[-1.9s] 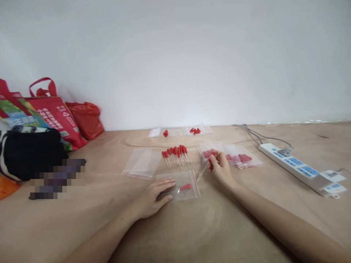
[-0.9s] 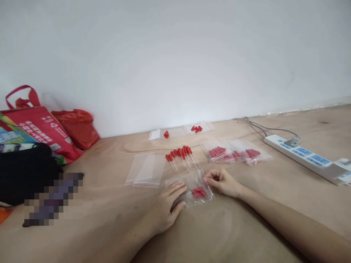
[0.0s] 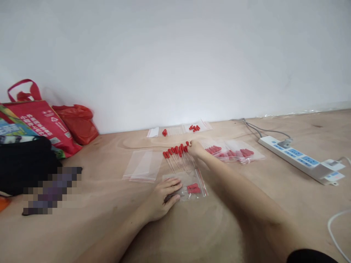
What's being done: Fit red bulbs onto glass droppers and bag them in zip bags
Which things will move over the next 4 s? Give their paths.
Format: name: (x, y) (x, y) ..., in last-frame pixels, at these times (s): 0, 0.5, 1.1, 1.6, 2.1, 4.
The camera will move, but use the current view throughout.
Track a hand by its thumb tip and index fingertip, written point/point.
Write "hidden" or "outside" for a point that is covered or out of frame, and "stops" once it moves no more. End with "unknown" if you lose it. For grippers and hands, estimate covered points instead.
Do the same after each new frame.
glass dropper with red bulb: (199, 157) (213, 162) (194, 177) (186, 182) (186, 182) hidden
glass dropper with red bulb: hidden hidden hidden (190, 155) (194, 148) (183, 182)

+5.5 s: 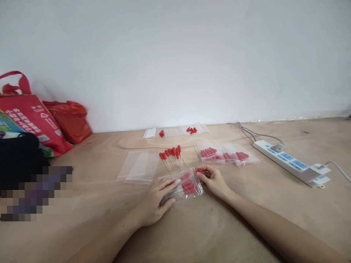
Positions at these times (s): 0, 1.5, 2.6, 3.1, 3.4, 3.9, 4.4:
clear zip bag: (180, 185) (183, 188) (210, 153) stops
clear zip bag: (142, 167) (142, 167) (144, 165) (150, 179) (149, 177) (148, 182) (159, 190)
glass dropper with red bulb: (193, 174) (182, 181) hidden hidden hidden hidden hidden
glass dropper with red bulb: hidden hidden (181, 156) (180, 154) (182, 155) (188, 152) (198, 173)
left hand: (172, 200)/(179, 184) (173, 203)/(181, 185) (155, 180)/(155, 174) (153, 183)/(158, 173) (151, 181)/(153, 171) (151, 177)/(154, 179) (163, 201)/(172, 188)
right hand: (197, 173)/(197, 171) (189, 177)/(191, 176) (214, 158)/(216, 154) (178, 153)/(181, 151) (178, 151)/(179, 152) (185, 152)/(187, 144) (199, 166)/(204, 158)

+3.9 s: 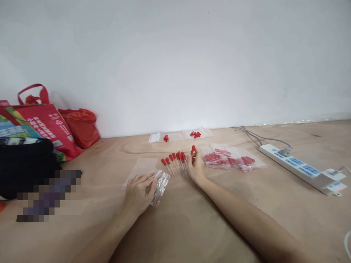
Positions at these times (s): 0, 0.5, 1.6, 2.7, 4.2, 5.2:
clear zip bag: (154, 186) (165, 195) (164, 193) (174, 188) (179, 190) (179, 189)
glass dropper with red bulb: (192, 156) (204, 178) (200, 174) (189, 188) (183, 198) (183, 198)
glass dropper with red bulb: hidden hidden hidden (185, 162) hidden (201, 173)
left hand: (156, 181)/(159, 183) (168, 205)/(177, 193) (178, 203)/(180, 188) (173, 197)/(177, 188) (173, 202)/(180, 192) (174, 202)/(179, 189)
right hand: (189, 156)/(192, 148) (204, 171)/(209, 162) (203, 169)/(206, 164) (193, 189)/(196, 188) unknown

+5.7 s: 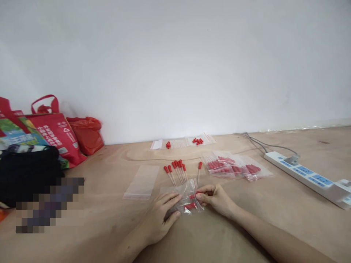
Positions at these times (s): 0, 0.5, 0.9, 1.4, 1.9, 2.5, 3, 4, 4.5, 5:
glass dropper with red bulb: (190, 198) (186, 207) (186, 207) (186, 207) (186, 207) hidden hidden hidden hidden hidden
glass dropper with red bulb: (199, 172) (199, 171) (202, 164) (212, 181) (201, 186) (188, 200) (186, 200) hidden hidden hidden
glass dropper with red bulb: hidden hidden (186, 174) (186, 174) (186, 174) (186, 174) (190, 177) (201, 186) (189, 195) (184, 198)
left hand: (178, 213)/(184, 198) (174, 208)/(181, 199) (176, 218)/(182, 203) (178, 216)/(184, 202) (178, 217)/(184, 197) (178, 216)/(185, 199) (178, 217)/(184, 200) (177, 216)/(183, 195) (177, 215)/(184, 195) (178, 217)/(187, 205)
right hand: (195, 198)/(198, 200) (199, 170)/(197, 168) (202, 164)/(200, 155) (214, 171)/(217, 168) (209, 179)/(211, 178) (198, 194)/(195, 200) unknown

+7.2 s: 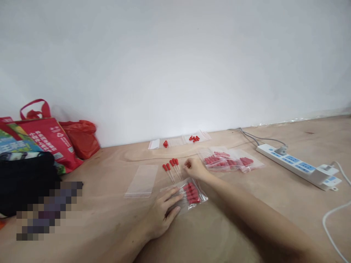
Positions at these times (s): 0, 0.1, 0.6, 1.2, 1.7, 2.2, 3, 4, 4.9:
clear zip bag: (184, 195) (184, 195) (184, 195) (187, 198) (192, 187) (194, 167) stops
clear zip bag: (141, 181) (141, 181) (141, 181) (141, 181) (141, 181) (141, 181) (144, 228) (175, 199) (176, 199)
glass dropper with red bulb: (179, 168) (179, 168) (196, 157) (215, 171) (221, 167) (220, 169) (215, 171) (206, 177) (203, 179)
left hand: (177, 207)/(185, 198) (178, 209)/(186, 200) (178, 210)/(186, 201) (178, 212)/(187, 205) (197, 197)/(197, 187) (188, 164)/(187, 160) (138, 230)/(152, 223) (188, 211)/(189, 192) (188, 211)/(189, 192)
right hand: (187, 167)/(186, 167) (181, 166)/(181, 164) (194, 159)/(195, 146) (214, 165)/(217, 157) (220, 162)/(224, 154) (218, 163)/(222, 154) (214, 166)/(216, 157) (208, 170)/(211, 165) (206, 173)/(209, 170)

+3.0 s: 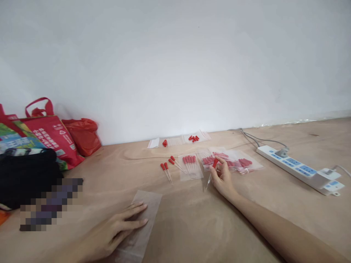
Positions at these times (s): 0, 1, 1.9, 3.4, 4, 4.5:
clear zip bag: (137, 226) (169, 199) (171, 199) (177, 196) (178, 196) (175, 199)
glass dropper with red bulb: (212, 172) (202, 178) (199, 180) (185, 200) stops
left hand: (133, 228)/(147, 221) (183, 211)/(186, 193) (183, 211)/(185, 192) (176, 212)/(181, 196) (174, 212)/(181, 197) (173, 212)/(181, 199)
right hand: (211, 167)/(214, 158) (205, 170)/(208, 166) (202, 173)/(206, 171) (191, 194)/(193, 198) (193, 180)/(194, 180) (166, 166)/(167, 164)

